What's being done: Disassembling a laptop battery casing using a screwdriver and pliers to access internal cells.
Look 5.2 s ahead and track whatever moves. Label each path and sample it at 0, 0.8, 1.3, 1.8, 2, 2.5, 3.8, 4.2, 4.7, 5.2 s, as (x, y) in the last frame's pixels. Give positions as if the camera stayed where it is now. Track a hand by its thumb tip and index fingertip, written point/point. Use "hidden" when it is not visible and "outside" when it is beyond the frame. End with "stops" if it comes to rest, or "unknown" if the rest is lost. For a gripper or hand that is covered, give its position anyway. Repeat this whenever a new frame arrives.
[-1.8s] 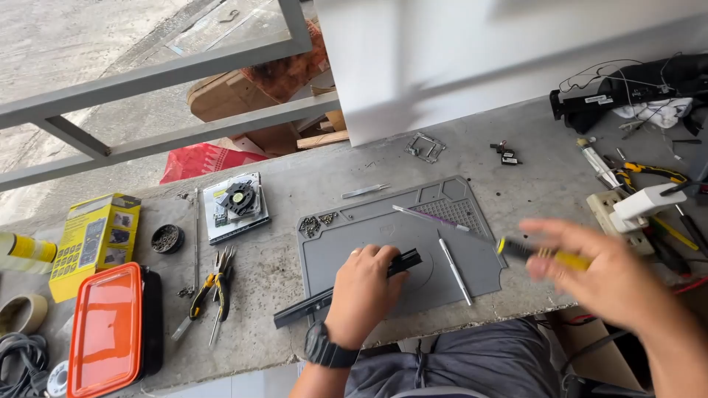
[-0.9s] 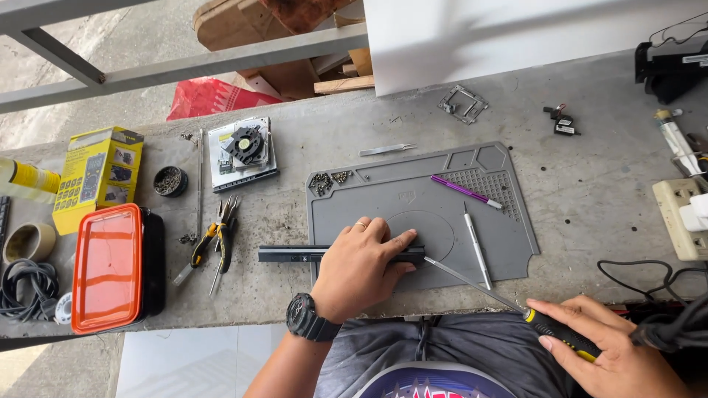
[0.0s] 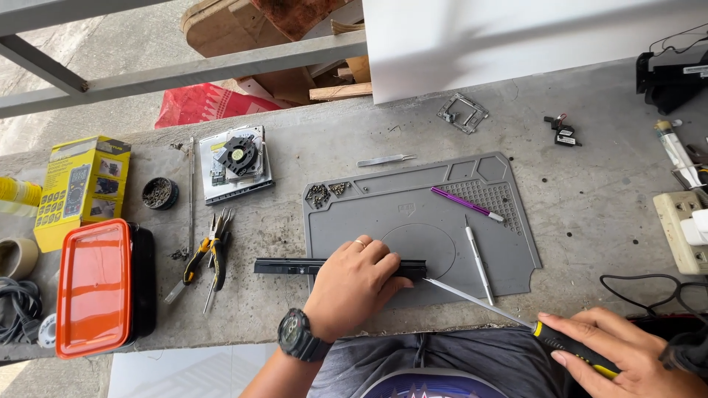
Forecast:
large yellow and black screwdriver: (527, 325) (523, 319) (518, 332) (521, 331) (538, 333) (506, 326) (509, 329) (501, 332) (499, 317) (502, 305)
left hand: (411, 279)/(388, 272) (393, 289)/(360, 266) (393, 283)/(357, 268) (392, 281)/(355, 264) (393, 283)/(357, 265) (394, 283)/(356, 264) (397, 280)/(358, 264) (399, 276)/(364, 261) (399, 280)/(363, 262) (398, 278)/(358, 266)
right hand: (560, 355)/(540, 312) (554, 350)/(536, 314) (543, 367)/(532, 327) (551, 366)/(537, 331) (572, 366)/(561, 329) (539, 356)/(520, 322) (546, 364)/(529, 327) (537, 373)/(517, 329) (533, 361)/(515, 312) (542, 341)/(517, 292)

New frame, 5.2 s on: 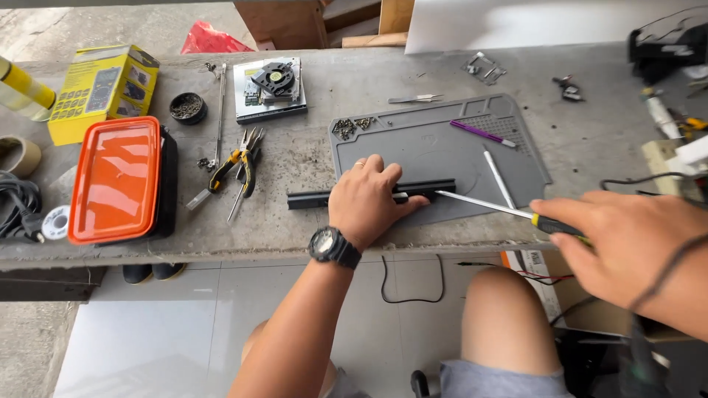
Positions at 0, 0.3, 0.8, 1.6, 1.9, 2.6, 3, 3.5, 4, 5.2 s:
black laptop battery: (372, 195) (373, 196) (384, 206) (370, 212) stops
large yellow and black screwdriver: (524, 216) (608, 210) (558, 208) (491, 159) (486, 163) (472, 169) (468, 166) (477, 170) (516, 173) (531, 179)
left hand: (424, 202)/(388, 188) (441, 204)/(395, 187) (446, 211)/(397, 200) (421, 218)/(396, 201) (420, 217)/(398, 199) (420, 215)/(398, 199) (421, 212)/(397, 198) (422, 212)/(395, 201) (423, 207)/(395, 193) (414, 217)/(397, 198)
right hand: (561, 239)/(537, 205) (670, 228)/(616, 181) (629, 227)/(580, 215) (518, 166)/(489, 176) (522, 166)/(495, 180) (503, 179)/(482, 190) (489, 181)/(470, 182) (504, 169)/(489, 186) (548, 192)/(518, 190) (572, 197)/(538, 193)

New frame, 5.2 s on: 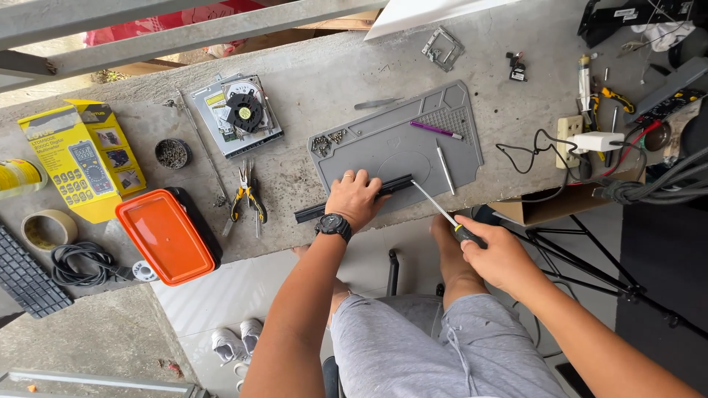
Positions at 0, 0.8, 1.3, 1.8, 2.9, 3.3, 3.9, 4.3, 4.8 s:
large yellow and black screwdriver: (452, 221) (444, 211) (440, 213) (441, 215) (447, 211) (460, 216) (441, 236) (441, 235) (448, 232)
right hand: (466, 249)/(457, 223) (451, 235)/(446, 212) (449, 239)/(444, 215) (451, 241)/(442, 218) (456, 227)/(449, 210) (467, 221)/(458, 216) (443, 245)/(434, 230) (447, 242)/(436, 230) (457, 240)/(437, 231)

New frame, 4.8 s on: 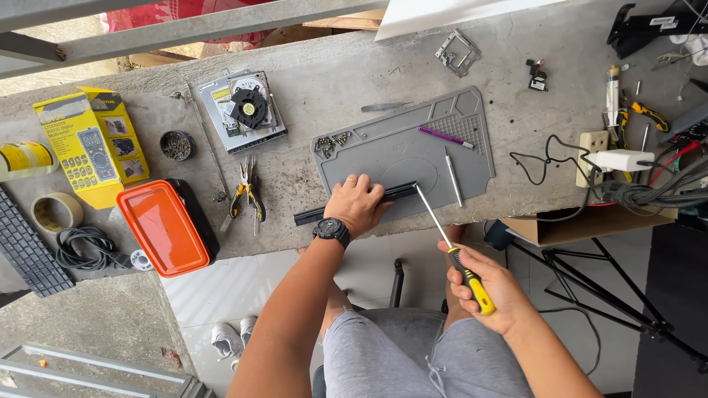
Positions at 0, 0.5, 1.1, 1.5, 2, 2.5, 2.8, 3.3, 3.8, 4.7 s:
large yellow and black screwdriver: (451, 247) (464, 242) (452, 248) (447, 240) (446, 246) (454, 242) (447, 239) (444, 249) (461, 244) (481, 160)
right hand: (460, 255)/(439, 244) (466, 257)/(462, 239) (455, 265)/(453, 243) (450, 255)/(451, 236) (445, 257)/(445, 235) (456, 251)/(452, 232) (448, 252)/(448, 232) (441, 258)/(444, 235) (460, 257)/(457, 237) (420, 187)/(414, 179)

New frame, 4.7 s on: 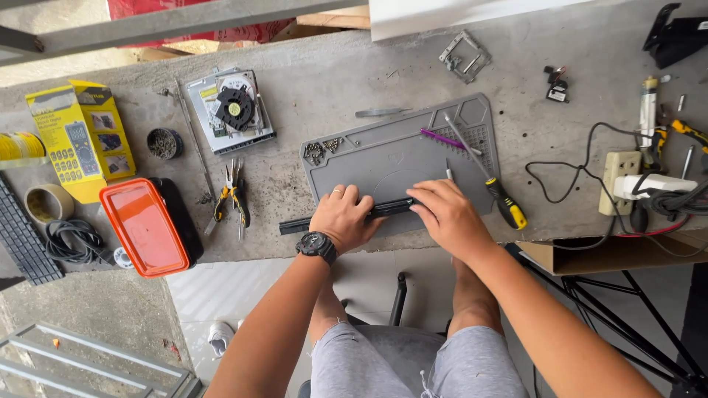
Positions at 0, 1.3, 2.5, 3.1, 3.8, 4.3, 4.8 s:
black laptop battery: (348, 216) (346, 218) (346, 220) (347, 219) (350, 223) (350, 242) (351, 247)
left hand: (381, 219)/(363, 208) (381, 220)/(365, 207) (382, 218)/(353, 217) (384, 217)/(353, 217) (387, 219)/(358, 221) (379, 252)/(355, 238) (378, 262)/(355, 241)
right hand: (414, 204)/(407, 196) (430, 224)/(420, 215) (383, 338)/(383, 327) (380, 301)/(382, 285) (400, 263)/(395, 256) (420, 240)/(412, 231) (418, 249)/(410, 242)

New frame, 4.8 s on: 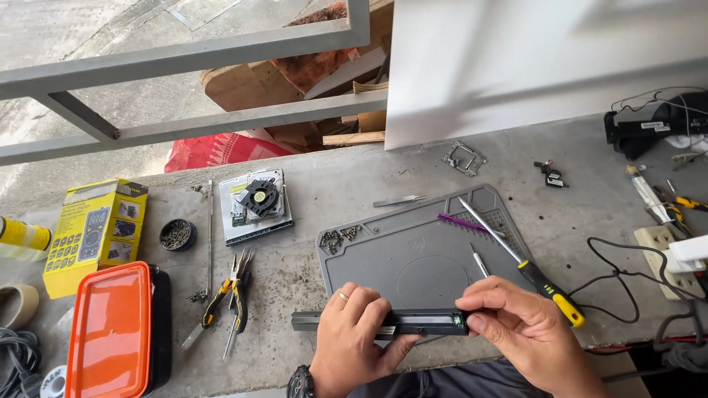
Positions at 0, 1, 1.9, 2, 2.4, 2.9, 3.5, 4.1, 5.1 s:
black laptop battery: (379, 322) (391, 315) (388, 315) (390, 315) (393, 318) (393, 317) (387, 317) (389, 322) (395, 320)
yellow and black pliers: (230, 289) (230, 289) (230, 289) (230, 289) (230, 289) (230, 289) (230, 289) (230, 289) (508, 351)
left hand: (421, 334)/(385, 313) (437, 313)/(404, 310) (435, 327)/(412, 316) (435, 326)/(414, 314) (437, 330)/(421, 311) (436, 331)/(418, 314) (429, 338)/(418, 306) (263, 307)/(250, 308) outside/(519, 397)
right hand: (471, 320)/(457, 310) (490, 296)/(476, 285) (469, 296)/(468, 301) (469, 295)/(473, 302) (483, 290)/(475, 293) (483, 301)/(473, 303) (438, 304)/(435, 303) (392, 312)/(389, 310) (520, 364)/(500, 323)

